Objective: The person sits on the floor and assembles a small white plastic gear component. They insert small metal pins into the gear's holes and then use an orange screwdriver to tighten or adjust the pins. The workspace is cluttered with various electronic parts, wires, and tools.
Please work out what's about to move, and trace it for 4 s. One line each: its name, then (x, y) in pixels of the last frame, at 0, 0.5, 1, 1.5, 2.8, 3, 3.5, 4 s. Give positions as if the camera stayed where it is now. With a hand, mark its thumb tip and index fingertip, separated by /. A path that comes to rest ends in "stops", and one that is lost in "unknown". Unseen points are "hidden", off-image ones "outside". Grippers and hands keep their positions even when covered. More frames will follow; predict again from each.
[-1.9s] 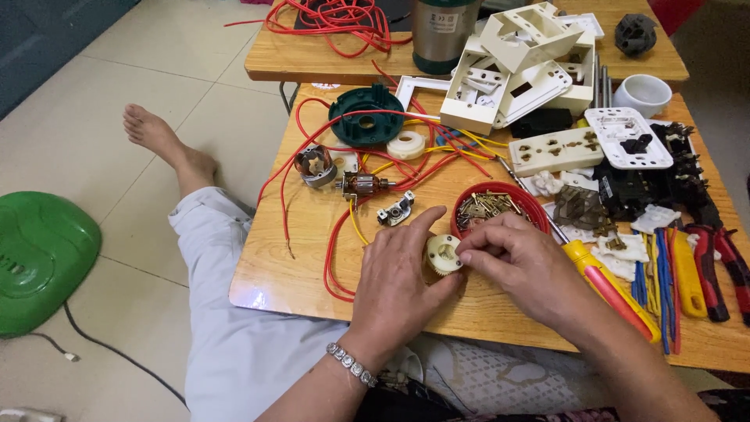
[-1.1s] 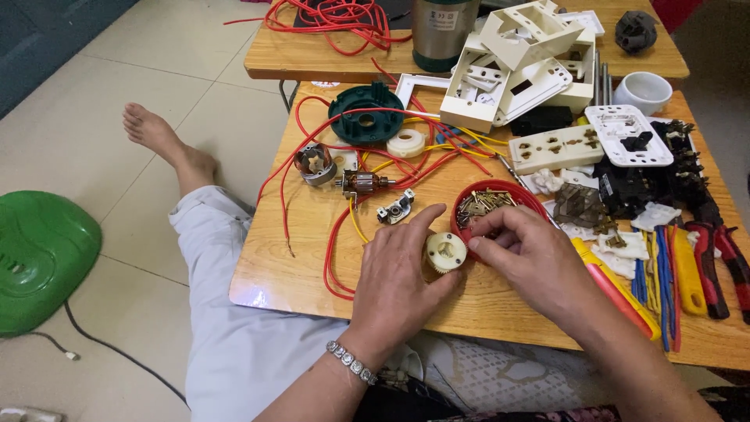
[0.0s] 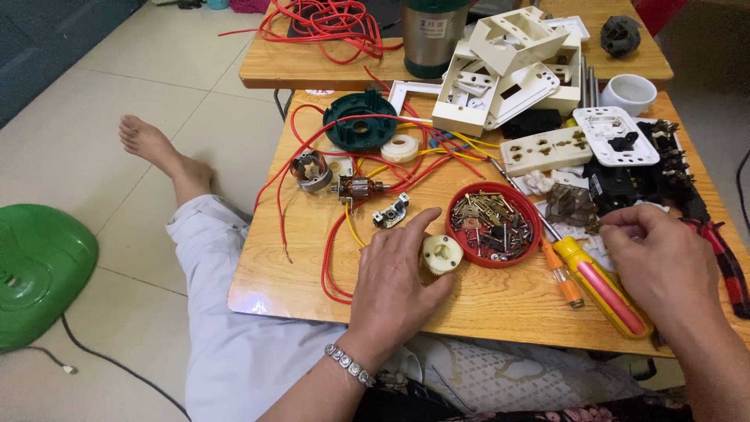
white plastic gear: (442, 254) (441, 256) (436, 255) (434, 251) (428, 245) stops
orange screwdriver: (558, 270) (549, 257) (540, 265) (565, 243) (593, 156) (588, 142) (469, 175) (466, 172)
left hand: (450, 278)/(434, 211) (451, 278)/(433, 213) (449, 276)/(433, 212) (447, 273)/(429, 209) (445, 267)/(425, 205) (447, 271)/(425, 205) (438, 271)/(422, 202) (440, 266)/(414, 216)
right hand: (613, 234)/(618, 235) (559, 280)/(575, 276) (546, 297)/(554, 254) (596, 240)/(555, 240) (583, 172)/(590, 177) (565, 156)/(559, 153) (448, 208)/(459, 185) (443, 203)/(453, 178)

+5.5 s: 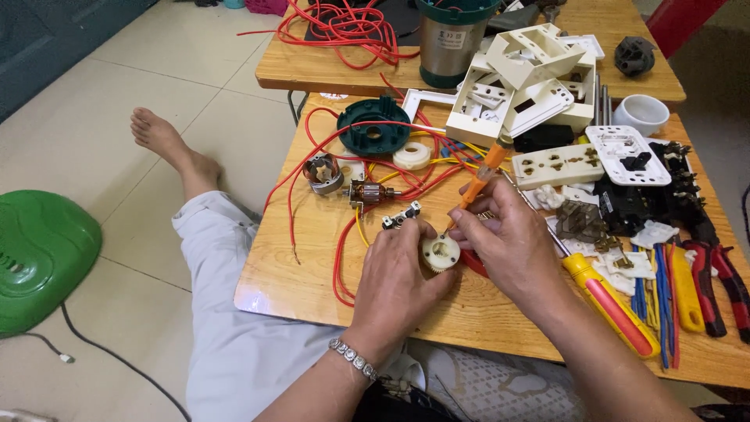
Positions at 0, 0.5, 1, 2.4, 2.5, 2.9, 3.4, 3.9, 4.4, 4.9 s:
left hand: (454, 274)/(433, 241) (455, 271)/(439, 238) (455, 272)/(441, 237) (456, 273)/(436, 228) (455, 275)/(437, 227) (455, 275)/(437, 230) (455, 274)/(436, 230) (453, 276)/(436, 228) stops
right hand: (459, 212)/(466, 192) (459, 212)/(467, 192) (461, 211)/(468, 191) (451, 216)/(459, 200) (450, 214)/(456, 197) (455, 216)/(459, 213) (452, 218)/(454, 209) (454, 230)/(450, 213) (451, 222)/(458, 209) (449, 223)/(457, 217)

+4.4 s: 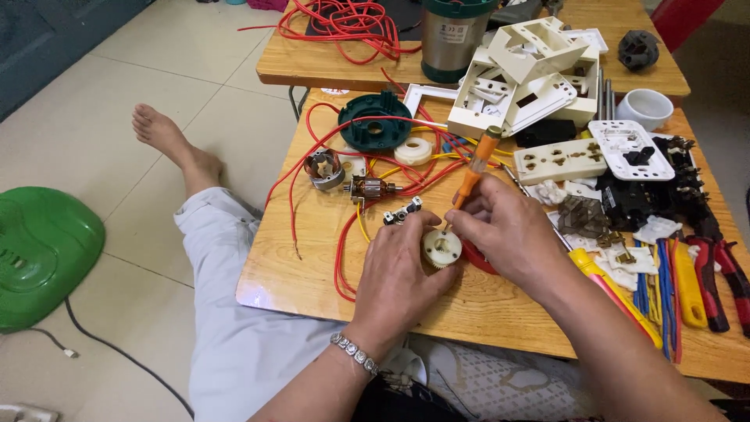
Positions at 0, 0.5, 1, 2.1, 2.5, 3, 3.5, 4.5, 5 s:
orange screwdriver: (473, 177) (471, 173) (478, 175) (471, 174) (465, 178) (474, 181) (480, 182) (494, 173) (487, 177)
right hand: (452, 219)/(459, 206) (450, 220)/(458, 214) (449, 220)/(455, 213) (451, 224)/(453, 221) (452, 224)/(461, 224) (451, 223)/(458, 224) (443, 224)/(467, 236) (464, 213)/(463, 211) (457, 219)/(459, 221)

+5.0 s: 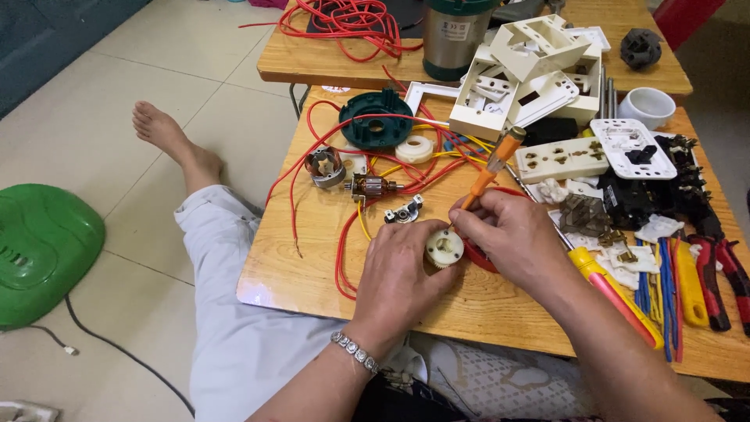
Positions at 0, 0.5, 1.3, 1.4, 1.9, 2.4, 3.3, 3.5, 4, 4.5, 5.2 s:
orange screwdriver: (487, 176) (482, 176) (504, 182) (505, 187) (518, 202) (522, 201) (522, 190) (517, 186) (503, 187) (501, 188) (490, 185)
left hand: (457, 267)/(446, 227) (459, 270)/(445, 228) (456, 269)/(439, 223) (456, 264)/(438, 218) (442, 271)/(443, 208) (444, 271)/(450, 209) (455, 276)/(454, 218) (459, 275)/(452, 217) (461, 274)/(451, 228) stops
right hand: (458, 218)/(459, 220) (455, 224)/(459, 227) (467, 227)/(470, 231) (467, 233)/(474, 239) (482, 243)/(484, 249) (486, 242)/(488, 245) (484, 226)/(486, 209) (481, 214)/(478, 209) (478, 224)/(478, 219) (480, 226)/(478, 221) (470, 227)/(474, 225)

